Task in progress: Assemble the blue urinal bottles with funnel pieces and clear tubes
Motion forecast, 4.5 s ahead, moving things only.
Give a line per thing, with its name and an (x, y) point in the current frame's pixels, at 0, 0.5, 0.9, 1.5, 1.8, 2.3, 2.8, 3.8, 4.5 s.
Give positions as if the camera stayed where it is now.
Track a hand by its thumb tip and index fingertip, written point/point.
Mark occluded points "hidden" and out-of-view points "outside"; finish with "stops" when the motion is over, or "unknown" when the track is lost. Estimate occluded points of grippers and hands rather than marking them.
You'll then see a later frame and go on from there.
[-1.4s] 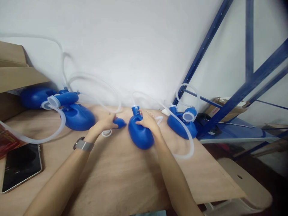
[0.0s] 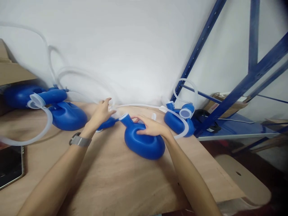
blue funnel piece with handle: (107, 124) (107, 124) (107, 124) (107, 124) (105, 123) (106, 137) (108, 148) (112, 139) (109, 127)
blue urinal bottle: (144, 140) (144, 136) (145, 135) (146, 132) stops
clear tube with screw cap: (155, 107) (149, 105) stops
white plastic ring insert: (124, 116) (126, 118) (115, 120) (99, 124) (92, 126) (93, 131) (99, 141) (102, 135) (97, 128)
left hand: (115, 109)/(111, 99) (129, 120)/(121, 123) (127, 116)/(118, 121) (94, 122)/(90, 127) (96, 123)/(92, 120) (96, 125)/(100, 125) (110, 146)/(112, 128) (101, 132)/(108, 124) (98, 133)/(101, 127)
right hand: (137, 133)/(130, 118) (139, 130)/(134, 119) (141, 129)/(136, 122) (112, 135)/(106, 123) (106, 131)/(108, 115) (109, 139)/(115, 133) (106, 155)/(106, 136) (108, 147)/(112, 131) (115, 143)/(112, 128)

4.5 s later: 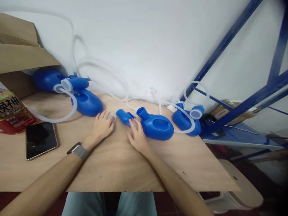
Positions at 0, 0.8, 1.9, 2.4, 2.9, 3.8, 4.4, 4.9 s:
blue funnel piece with handle: (126, 118) (126, 115) (126, 115) (124, 115) (119, 129) (128, 137) (124, 126) (127, 125)
blue urinal bottle: (157, 127) (153, 133) (154, 129) stops
white plastic ring insert: (113, 118) (139, 119) (138, 109) stops
translucent lid with strap: (110, 118) (110, 118) (102, 118) (107, 120) (109, 122) (119, 133) (117, 123) hidden
left hand: (114, 122)/(116, 118) (145, 122)/(142, 115) (118, 120)/(117, 113) (106, 110)/(109, 111) (112, 114)/(115, 113) (120, 128)/(126, 124) (124, 125)/(126, 123) (124, 130)/(123, 132)
right hand: (129, 133)/(128, 119) (159, 128)/(160, 121) (160, 123)/(165, 117) (119, 123)/(122, 111) (126, 127)/(123, 123) (130, 126)/(124, 131) (122, 134)/(122, 133) (125, 133)/(127, 134)

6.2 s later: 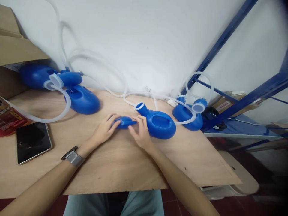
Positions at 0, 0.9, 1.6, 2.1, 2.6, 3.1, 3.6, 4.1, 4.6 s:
blue funnel piece with handle: (125, 122) (117, 116) (115, 114) (115, 113) (115, 112) (111, 109) (112, 114) (108, 109) (108, 109)
blue urinal bottle: (159, 124) (159, 124) (159, 124) (159, 124) (159, 124) (159, 124) (159, 124) (159, 124) (153, 122)
clear tube with screw cap: (160, 96) (157, 97) (159, 94) (161, 99) (153, 98) (147, 95) (150, 97) (153, 99) (155, 98)
translucent lid with strap: hidden (109, 118) (107, 117) (107, 116) (104, 116) (100, 115) (104, 117) (100, 113) (100, 113)
left hand: (119, 121)/(122, 117) (116, 119)/(108, 105) (114, 116)/(109, 106) (114, 117)/(110, 109) (113, 115)/(107, 108) (110, 113)/(102, 109) (113, 116)/(105, 107) (137, 101)/(134, 88) (137, 100)/(138, 94)
right hand: (130, 127)/(131, 118) (154, 103)/(156, 104) (157, 103)/(155, 102) (146, 103)/(147, 98) (133, 106)/(130, 102) (152, 75)/(151, 79) (135, 90)/(136, 88) (128, 95)/(127, 81) (147, 114)/(145, 109)

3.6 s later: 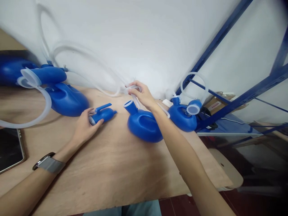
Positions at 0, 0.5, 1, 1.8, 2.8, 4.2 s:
blue funnel piece with handle: (103, 115) (97, 111) stops
blue urinal bottle: (145, 125) (145, 125) (146, 125) (146, 127) (145, 129) (142, 118)
clear tube with screw cap: (144, 98) (148, 100) (149, 99) (151, 98) (151, 98) (151, 103)
translucent lid with strap: (92, 119) (88, 115) stops
left hand: (103, 118)/(94, 108) (130, 103)/(127, 87) (130, 100)/(131, 94) (133, 104)/(131, 98) (137, 104)/(133, 99) (133, 99)/(121, 90)
right hand: (127, 89)/(128, 88) (118, 95)/(119, 79) (141, 116)/(139, 110) (136, 117)/(137, 111) (137, 110)/(136, 111) (159, 88)/(155, 89)

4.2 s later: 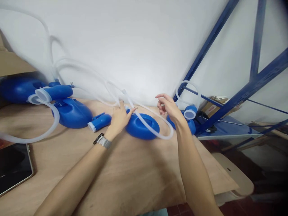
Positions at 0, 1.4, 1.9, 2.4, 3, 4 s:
blue funnel piece with handle: (101, 122) (120, 102) (125, 105) (123, 94) (123, 98) (116, 110)
clear tube with screw cap: (151, 112) hidden (163, 115) (164, 115) (165, 115) (165, 117)
left hand: (134, 109)/(122, 101) (119, 111)/(121, 91) (122, 109)/(132, 96) (120, 98)/(130, 84) (118, 99)/(130, 91) (123, 116)/(127, 100)

